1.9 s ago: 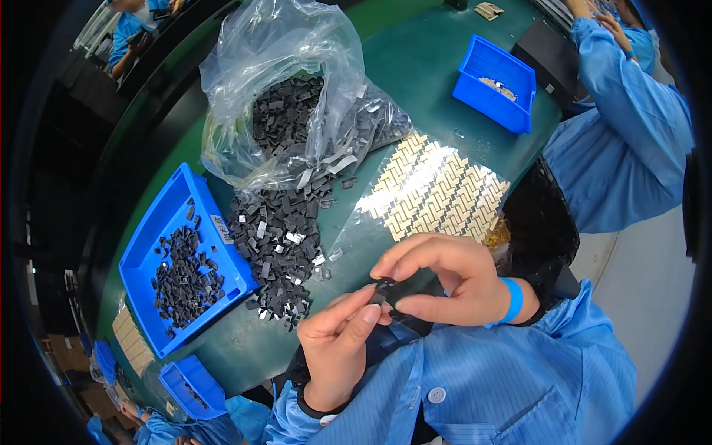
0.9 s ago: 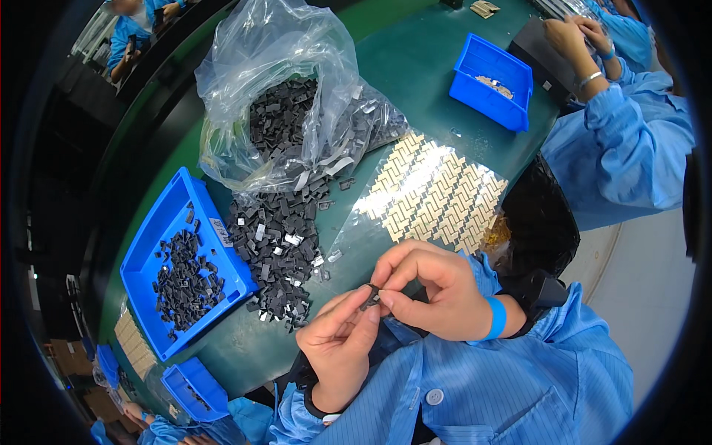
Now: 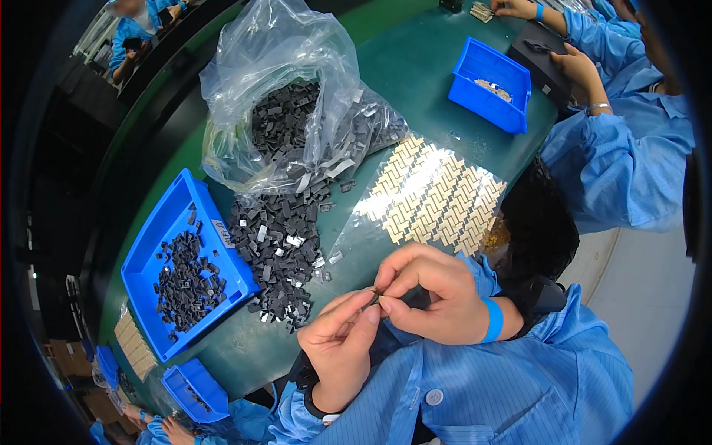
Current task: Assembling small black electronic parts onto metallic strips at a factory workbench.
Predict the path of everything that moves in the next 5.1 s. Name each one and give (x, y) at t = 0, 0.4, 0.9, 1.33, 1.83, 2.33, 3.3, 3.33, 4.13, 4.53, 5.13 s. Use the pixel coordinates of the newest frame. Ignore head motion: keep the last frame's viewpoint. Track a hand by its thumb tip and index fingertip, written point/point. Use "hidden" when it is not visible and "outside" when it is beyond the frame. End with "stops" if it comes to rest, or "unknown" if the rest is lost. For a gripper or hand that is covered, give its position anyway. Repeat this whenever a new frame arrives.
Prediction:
small black plastic part: (373, 301) (365, 305) (380, 312) (375, 303) (257, 309) hidden hidden hidden hidden hidden hidden
thin black adhesive flex strip: (376, 296) (370, 300) (380, 310) (375, 301) (257, 309) hidden hidden hidden hidden hidden hidden
thin black adhesive flex strip: hidden hidden hidden hidden hidden hidden hidden hidden (389, 203) (371, 251) (380, 276)
left hand: (374, 316)/(366, 291) (369, 318)/(356, 292) (386, 322)/(368, 278) (369, 318)/(371, 287) (254, 330)/(254, 317) (336, 268)/(320, 233) (362, 230)/(338, 175) (363, 229)/(339, 174) (369, 238)/(356, 198) (372, 266)/(386, 255) (377, 287)/(385, 279)
right hand: (386, 308)/(395, 299) (381, 307)/(386, 293) (390, 318)/(396, 315) (385, 310)/(391, 307) (402, 275)/(412, 259) (384, 233)/(379, 213) (379, 227)/(376, 206) (379, 226)/(375, 205) (401, 217)/(405, 212) (393, 272)/(395, 256) (396, 284)/(393, 273)

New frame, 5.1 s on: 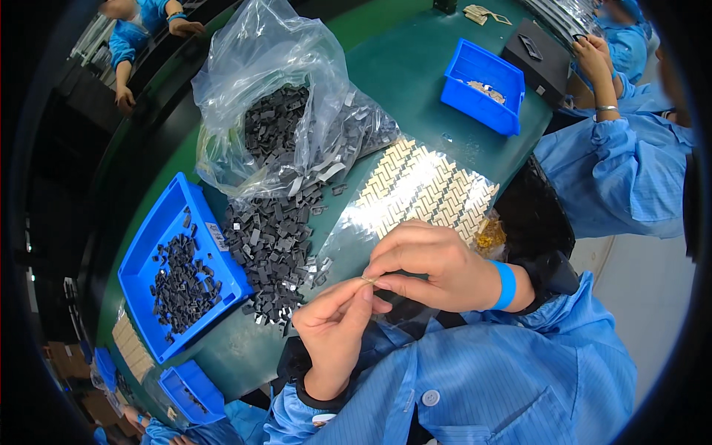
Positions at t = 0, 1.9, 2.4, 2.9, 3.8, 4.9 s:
thin black adhesive flex strip: (369, 280) (373, 292) (379, 308) (397, 316) (358, 263) (354, 292)
left hand: (367, 290)/(374, 282) (368, 303)/(365, 288) (370, 322)/(380, 320) (380, 334)/(390, 324) (318, 288)/(309, 275) unknown
right hand: (385, 288)/(382, 277) (390, 293)/(382, 295) (469, 271)/(466, 263) (403, 313)/(404, 306) (378, 278)/(378, 272) (368, 308)/(370, 303)

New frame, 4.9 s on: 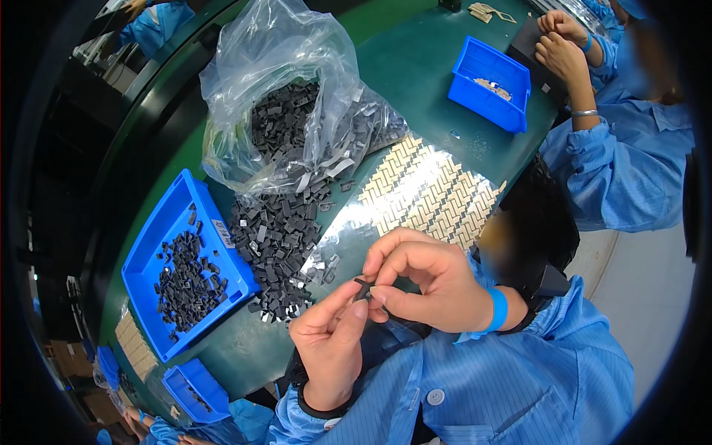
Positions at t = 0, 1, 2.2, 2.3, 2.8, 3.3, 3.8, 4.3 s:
thin black adhesive flex strip: (364, 285) (369, 287) (367, 298) (372, 301) (372, 301) (368, 286) hidden hidden
right hand: (379, 301)/(381, 296) (376, 306)/(390, 299) (382, 303)/(384, 292) (386, 307)/(385, 304) (376, 308)/(388, 303) (375, 300)/(378, 287) (419, 232)/(422, 225) (397, 251)/(394, 230)

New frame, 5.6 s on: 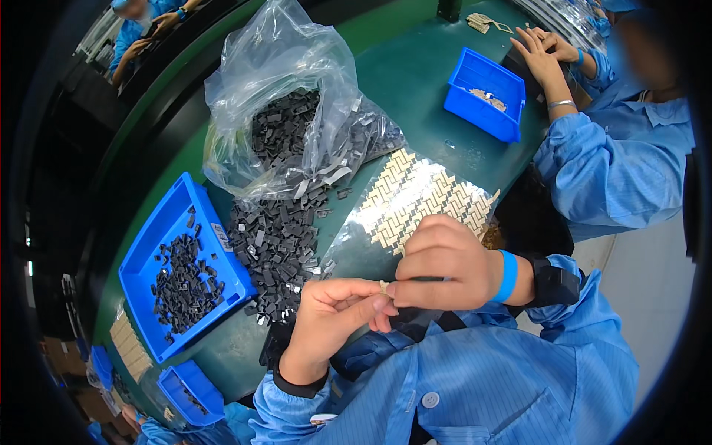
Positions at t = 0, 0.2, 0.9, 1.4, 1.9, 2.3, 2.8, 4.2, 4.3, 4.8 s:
thin black adhesive flex strip: (385, 287) (379, 285) (373, 285) (377, 293) (370, 289) (370, 290) (370, 290) (391, 325) (392, 327) (388, 303)
left hand: (385, 307)/(395, 296) (384, 302)/(391, 291) (367, 297)/(377, 289) (369, 300)/(370, 285) (366, 301)/(363, 288) (367, 301)/(363, 289) (370, 305)/(376, 298) (374, 337)/(385, 341) (376, 340)/(387, 344) (376, 315)/(367, 298)
right hand: (408, 304)/(401, 290) (399, 303)/(395, 286) (392, 291)/(384, 285) (388, 298)/(383, 291) (381, 295)/(368, 296) (383, 297)/(370, 298) (386, 297)/(373, 296) (443, 293)/(441, 282) (413, 316)/(410, 306) (395, 299)/(401, 294)

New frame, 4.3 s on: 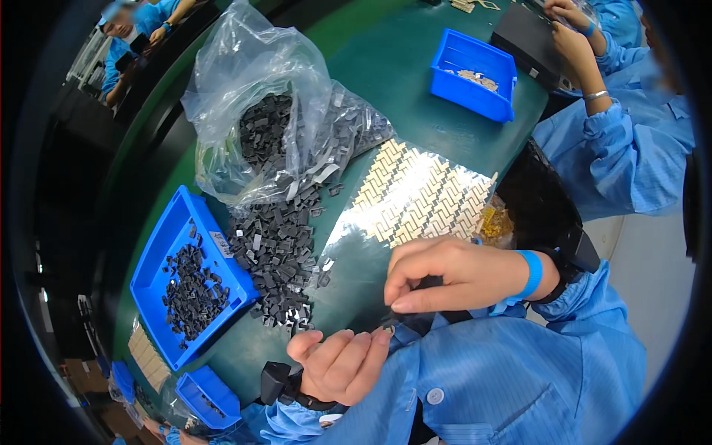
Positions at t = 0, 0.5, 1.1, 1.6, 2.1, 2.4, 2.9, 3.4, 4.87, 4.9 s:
small black plastic part: hidden hidden hidden (310, 253) (357, 292) (357, 285) (356, 292) stops
thin black adhesive flex strip: (389, 323) (383, 299) (387, 220) (373, 236) (367, 278) (363, 280) (359, 281) (359, 286) (362, 281) (364, 281)
left hand: (375, 336)/(384, 341) (374, 311)/(362, 296) (310, 237)/(302, 226) (302, 259)/(319, 241) (349, 304)/(355, 274) (353, 304)/(351, 271) (360, 308)/(353, 276) stops
right hand: (406, 312)/(404, 301) (390, 295)/(396, 289) (402, 226)/(401, 225) (389, 246)/(386, 242) (383, 287)/(381, 279) (380, 292)/(378, 284) (375, 293)/(373, 287) (372, 296)/(375, 292) (371, 297)/(376, 283) (372, 298)/(377, 284)

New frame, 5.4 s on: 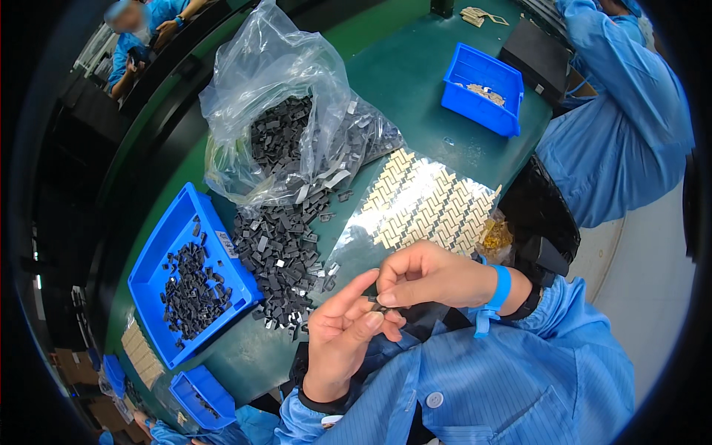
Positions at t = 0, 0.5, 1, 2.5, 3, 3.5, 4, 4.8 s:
thin black adhesive flex strip: hidden hidden hidden hidden (385, 264) (385, 289) stops
left hand: (376, 321)/(372, 273) (388, 320)/(381, 273) (363, 312)/(375, 281) (380, 267)/(371, 236) (393, 286)/(387, 268) (383, 301)/(394, 292) (381, 299)/(383, 293) (379, 300)/(379, 286)
right hand: (387, 301)/(390, 307) (382, 305)/(399, 319) (383, 297)/(386, 287) (396, 243)/(390, 233) (402, 274)/(402, 272) (394, 294)/(388, 287) stops

